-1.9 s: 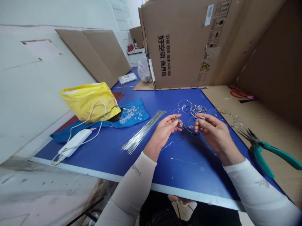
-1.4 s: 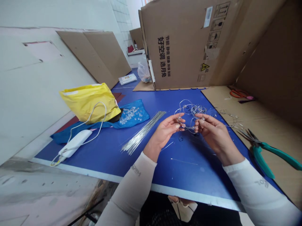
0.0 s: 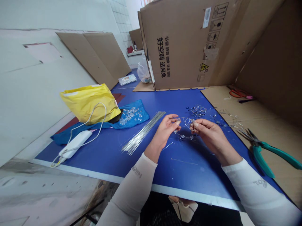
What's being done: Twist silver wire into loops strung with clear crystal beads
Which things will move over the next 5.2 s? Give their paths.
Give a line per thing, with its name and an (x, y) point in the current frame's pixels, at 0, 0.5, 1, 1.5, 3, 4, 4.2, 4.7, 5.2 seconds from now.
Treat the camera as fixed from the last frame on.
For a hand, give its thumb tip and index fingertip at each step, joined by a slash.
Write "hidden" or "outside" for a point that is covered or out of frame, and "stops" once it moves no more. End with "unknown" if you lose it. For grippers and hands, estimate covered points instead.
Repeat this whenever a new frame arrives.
left hand: (180, 122)/(178, 118) (187, 129)/(184, 117) (183, 123)/(182, 119) (178, 118)/(178, 121) (182, 123)/(180, 115) (179, 121)/(177, 122) (178, 119)/(176, 122) (176, 119)/(175, 115) (177, 123)/(178, 118)
right hand: (193, 124)/(192, 126) (195, 122)/(194, 125) (194, 121)/(193, 127) (191, 124)/(189, 127) (194, 122)/(190, 118) (184, 130)/(188, 118) (189, 125)/(188, 120) (190, 125)/(189, 118) (190, 127)/(190, 121)

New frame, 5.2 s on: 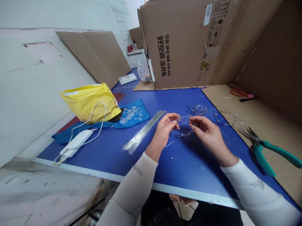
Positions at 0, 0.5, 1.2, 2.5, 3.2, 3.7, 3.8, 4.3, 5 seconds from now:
looped silver wire with clear beads: (184, 126) (185, 126) (188, 118) (190, 120) (191, 123) (185, 123) (185, 123) (182, 125) (187, 119)
left hand: (178, 122)/(178, 117) (177, 120)/(177, 116) (176, 115)/(181, 117) (183, 122)/(177, 114) (189, 126)/(191, 125) (175, 114)/(177, 118) (173, 113)/(175, 117) (173, 113)/(175, 117) (177, 117)/(177, 119)
right hand: (190, 126)/(190, 120) (191, 124)/(194, 114) (200, 117)/(201, 114) (197, 119)/(198, 112) (193, 124)/(196, 112) (195, 120)/(196, 114) (196, 119)/(197, 114) (191, 123)/(190, 121) (200, 117)/(199, 116)

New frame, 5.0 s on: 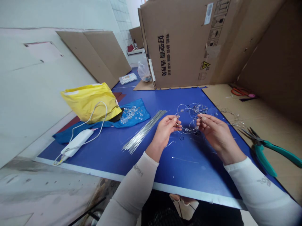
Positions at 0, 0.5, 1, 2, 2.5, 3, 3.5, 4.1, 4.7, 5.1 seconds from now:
looped silver wire with clear beads: (188, 119) (188, 119) (187, 119) (188, 120) (190, 118) (190, 119) (191, 120) (188, 120) (185, 125) (182, 126)
left hand: (178, 117)/(178, 118) (179, 118)/(180, 117) (179, 118)/(178, 116) (184, 124)/(179, 116) (190, 130)/(188, 123) (188, 128)/(189, 125) (184, 122)/(186, 122) (176, 115)/(179, 120) stops
right hand: (200, 117)/(199, 116) (200, 117)/(199, 115) (194, 122)/(194, 118) (194, 122)/(195, 116) (197, 119)/(197, 115) (198, 119)/(197, 114) (202, 115)/(197, 114) (201, 117)/(201, 114) (195, 120)/(195, 119) (193, 122)/(192, 121)

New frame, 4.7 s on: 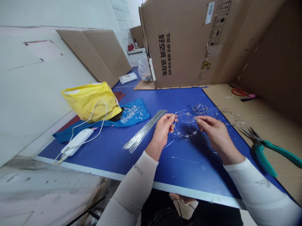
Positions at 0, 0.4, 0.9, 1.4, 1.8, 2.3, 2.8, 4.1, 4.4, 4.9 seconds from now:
looped silver wire with clear beads: (185, 124) (183, 126) (185, 130) (189, 130) (186, 130) (184, 131) (187, 127) (183, 123) (181, 127) (181, 128)
left hand: (175, 116)/(176, 117) (175, 115)/(177, 118) (178, 117)/(181, 120) (180, 119)/(183, 122) (181, 121)/(182, 121) (183, 123)/(183, 121) (179, 123)/(181, 121) (175, 119)/(176, 115) (175, 122)/(177, 119) (175, 120)/(176, 119)
right hand: (195, 120)/(195, 119) (193, 122)/(192, 121) (191, 122)/(191, 124) (196, 119)/(196, 119) (191, 123)/(190, 121) (189, 124)/(188, 127) (197, 117)/(192, 120) (191, 125)/(193, 122) (187, 129)/(188, 127) (187, 129)/(187, 126)

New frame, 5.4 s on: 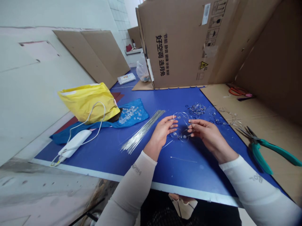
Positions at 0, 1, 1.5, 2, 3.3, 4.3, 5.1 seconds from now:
looped silver wire with clear beads: (182, 126) (186, 126) (187, 127) (187, 127) (184, 137) (183, 132) (182, 128)
left hand: (174, 120)/(176, 117) (178, 120)/(180, 120) (178, 119)/(181, 122) (179, 120)/(179, 124) (185, 125)/(181, 126) (178, 120)/(176, 122) (175, 115)/(173, 119)
right hand: (189, 125)/(190, 122) (194, 118)/(193, 117) (196, 117)/(195, 118) (194, 118)/(194, 119) (190, 125)/(186, 125) (191, 122)/(189, 122) (191, 121)/(190, 123)

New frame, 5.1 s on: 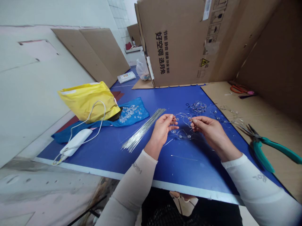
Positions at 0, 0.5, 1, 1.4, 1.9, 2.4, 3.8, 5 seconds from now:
looped silver wire with clear beads: (183, 127) (183, 127) (183, 127) (184, 127) (186, 131) (182, 128) (185, 131) (187, 135)
left hand: (175, 114)/(174, 117) (177, 116)/(175, 117) (177, 115)/(175, 118) (176, 116)/(175, 117) (180, 119)/(180, 120) (176, 116)/(177, 118) (180, 117)/(179, 117) (181, 120)/(180, 122)

